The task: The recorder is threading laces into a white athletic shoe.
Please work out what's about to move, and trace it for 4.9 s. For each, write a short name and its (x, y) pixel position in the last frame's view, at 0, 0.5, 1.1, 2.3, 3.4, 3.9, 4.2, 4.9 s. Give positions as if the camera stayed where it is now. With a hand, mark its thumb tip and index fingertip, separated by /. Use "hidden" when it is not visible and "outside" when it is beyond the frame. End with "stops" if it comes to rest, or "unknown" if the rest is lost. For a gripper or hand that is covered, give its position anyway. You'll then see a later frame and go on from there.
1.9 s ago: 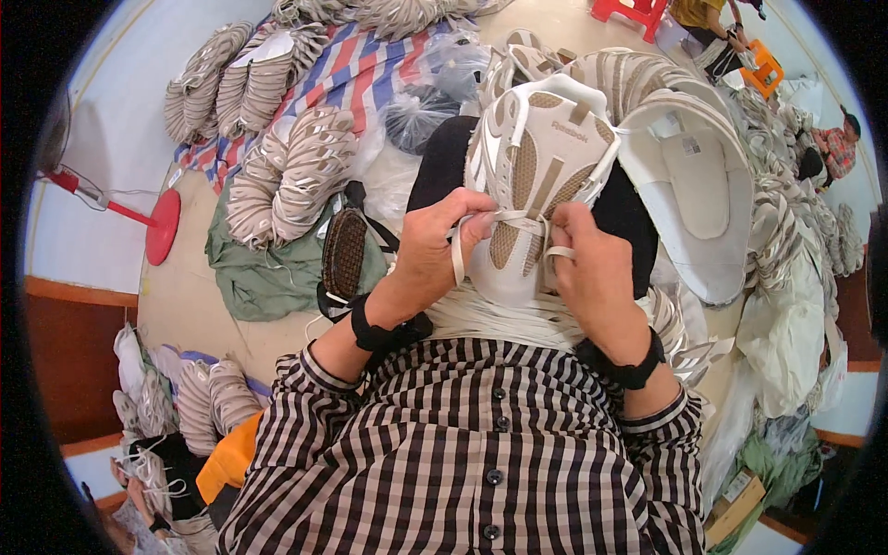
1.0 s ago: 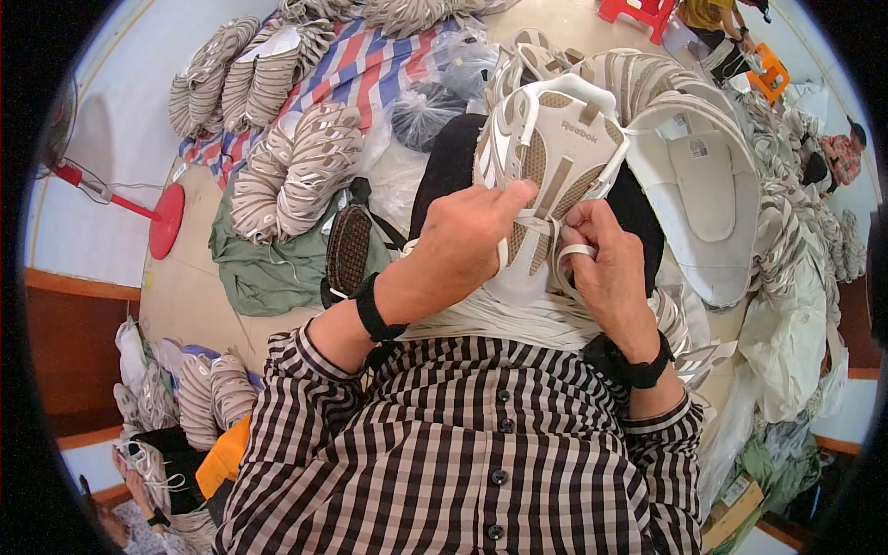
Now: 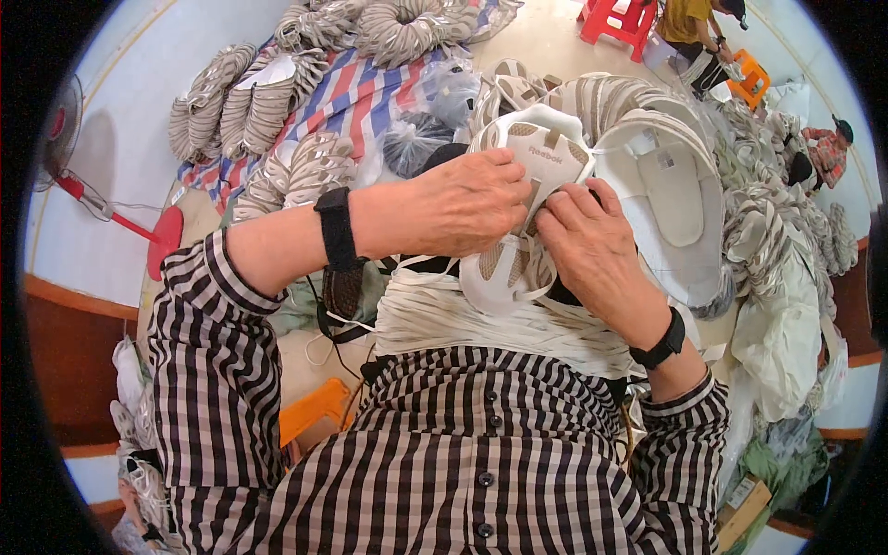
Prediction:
flat cream shoelace: (520, 247) (522, 255) (513, 245) (551, 256) (510, 234) (512, 233) (518, 221) (527, 232)
left hand: (493, 229)/(500, 214) (488, 228)/(485, 225) (488, 234)/(487, 228) (518, 257)/(505, 251) (483, 222)/(479, 217) (517, 182)/(504, 186) (536, 135)/(537, 154) (560, 116)/(554, 131)
right hand: (558, 233)/(554, 219) (552, 249)/(553, 240) (543, 248)/(545, 245) (556, 239)/(564, 241) (522, 204)/(525, 205) (529, 196)/(534, 197) (541, 153)/(539, 157) (561, 145)/(559, 148)

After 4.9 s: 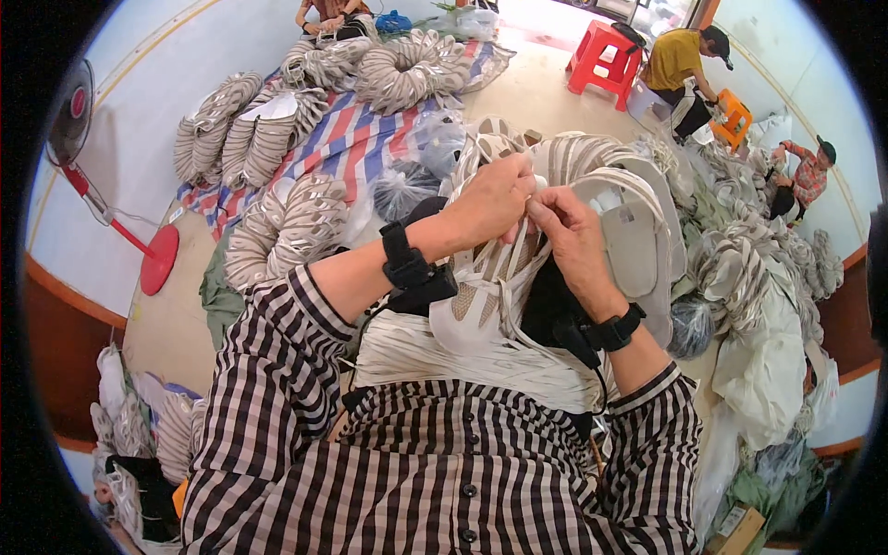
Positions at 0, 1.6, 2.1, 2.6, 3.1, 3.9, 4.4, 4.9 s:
flat cream shoelace: (499, 282) (489, 278) (491, 279) (495, 269) (494, 261) (480, 277) (478, 274) (493, 265)
left hand: (531, 177)/(526, 191) outside unknown
right hand: (532, 203)/(530, 206) (530, 201)/(519, 196) (606, 145)/(526, 148) (504, 219)/(499, 248) (496, 213)/(496, 239) (490, 224)/(491, 252) (501, 190)/(501, 225) (633, 9)/(625, 50)

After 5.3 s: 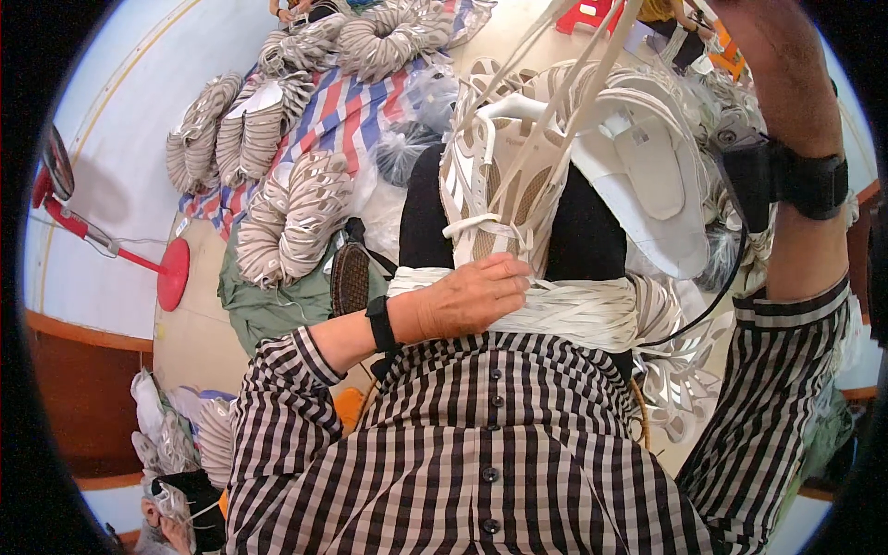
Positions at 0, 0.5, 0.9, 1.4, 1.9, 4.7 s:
flat cream shoelace: (516, 201) (519, 197) (541, 191) (519, 197) (514, 205) (513, 207)
left hand: (505, 306)/(514, 300) (508, 284)/(519, 276) (506, 242)/(518, 229) (537, 288)/(536, 281) (497, 288)/(517, 274) (313, 73)/(335, 74)

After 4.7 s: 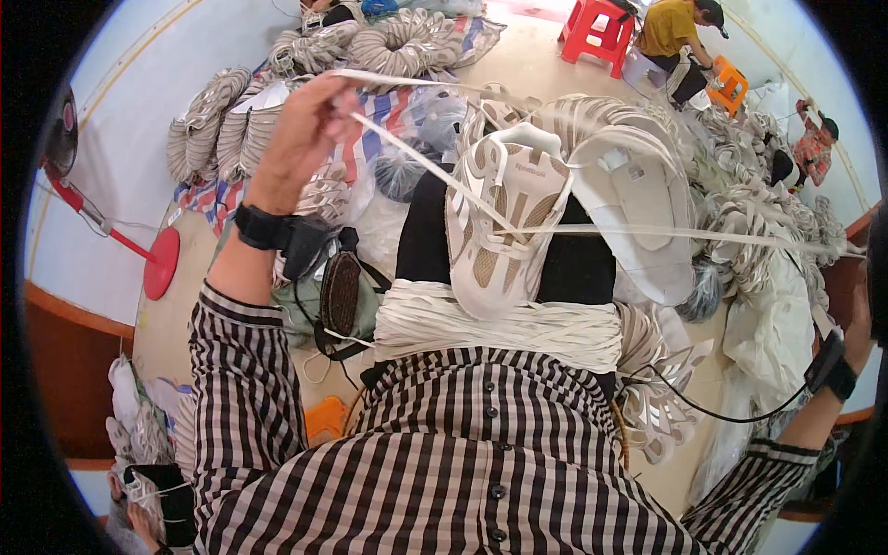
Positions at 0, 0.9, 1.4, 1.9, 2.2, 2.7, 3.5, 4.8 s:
left hand: (337, 79)/(358, 84) (430, 234)/(437, 218) (437, 198)/(435, 200) (432, 199)/(429, 200) (435, 195)/(431, 196) (465, 188)/(474, 175) (492, 200)/(512, 188) (482, 212)/(507, 195)
right hand: (875, 259)/(872, 260) (631, 310)/(630, 290) (586, 268)/(585, 264) (626, 209)/(621, 196) (629, 229)/(626, 209) (535, 264)/(527, 247) (522, 265)/(524, 261) (509, 265)/(517, 254)

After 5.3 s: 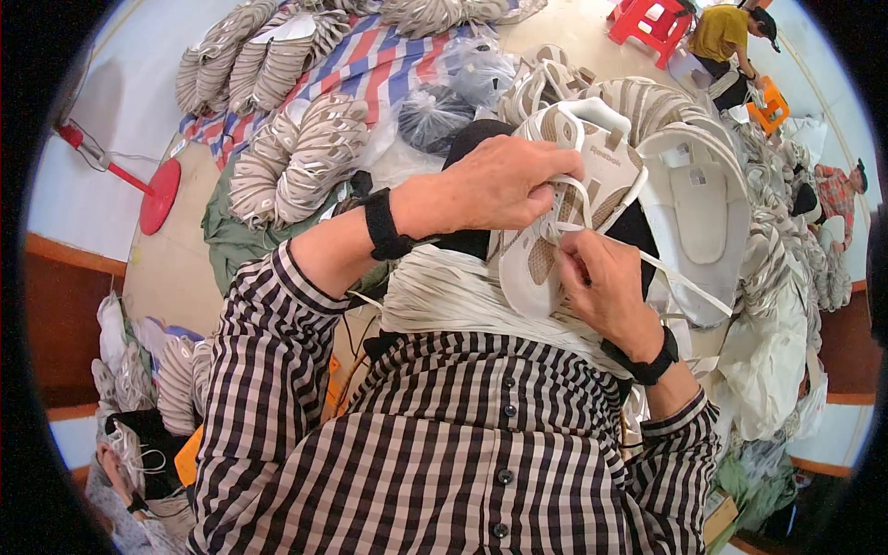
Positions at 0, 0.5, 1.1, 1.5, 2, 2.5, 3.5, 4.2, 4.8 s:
flat cream shoelace: (576, 222) (573, 226) (578, 219) (576, 221) (577, 225) (572, 222) (558, 220) stops
left hand: (542, 186)/(571, 173) (536, 185)/(568, 171) (538, 186)/(561, 171) (528, 166)/(560, 159) (506, 140)/(523, 137) (489, 126)/(503, 123) (514, 212)/(516, 204) (517, 211)/(531, 200) (518, 208)/(530, 194)
right hand: (559, 258)/(565, 249) (615, 270)/(612, 245) (674, 249)/(673, 246) (752, 271)/(750, 251) (764, 299)/(758, 304) (804, 289)/(807, 273) (604, 239)/(609, 216) (610, 200)/(616, 190) (595, 255)/(598, 237)

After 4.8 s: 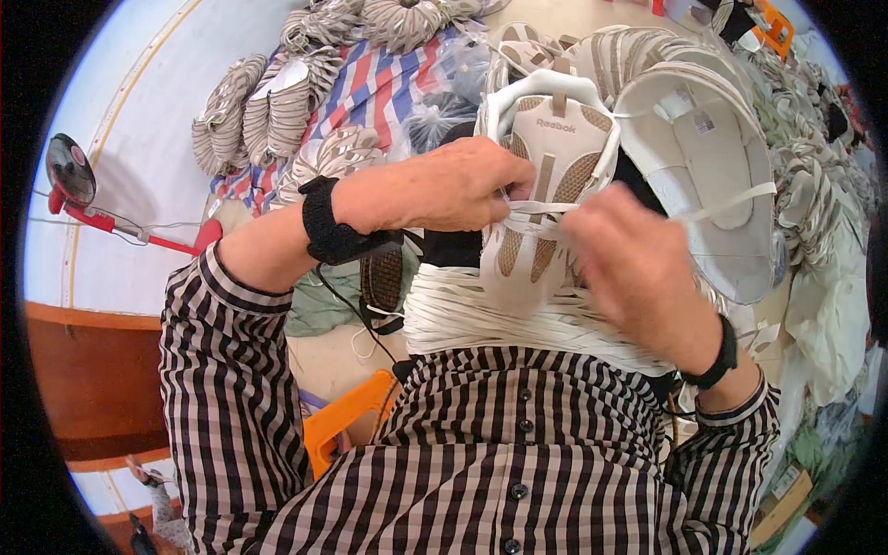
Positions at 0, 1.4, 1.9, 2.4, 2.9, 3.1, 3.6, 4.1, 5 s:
flat cream shoelace: (537, 210) (541, 210) (546, 208) (550, 211) (553, 218) (549, 216) (552, 217) (544, 223) (550, 220)
left hand: (501, 210)/(511, 192) (510, 194)/(534, 189) (494, 205)/(509, 189) (499, 235)/(512, 219) (510, 252)/(518, 241) (502, 251)/(507, 242) (503, 248)/(515, 237) (509, 229)/(510, 221) (525, 248)/(524, 233)
right hand: (585, 248)/(578, 227) (600, 234)/(589, 212) (617, 208)/(615, 198) (605, 226)/(612, 221) (609, 231)/(611, 223) (606, 232)/(603, 219) (596, 236)/(605, 231) (592, 250)/(601, 257) (586, 230)/(591, 255)

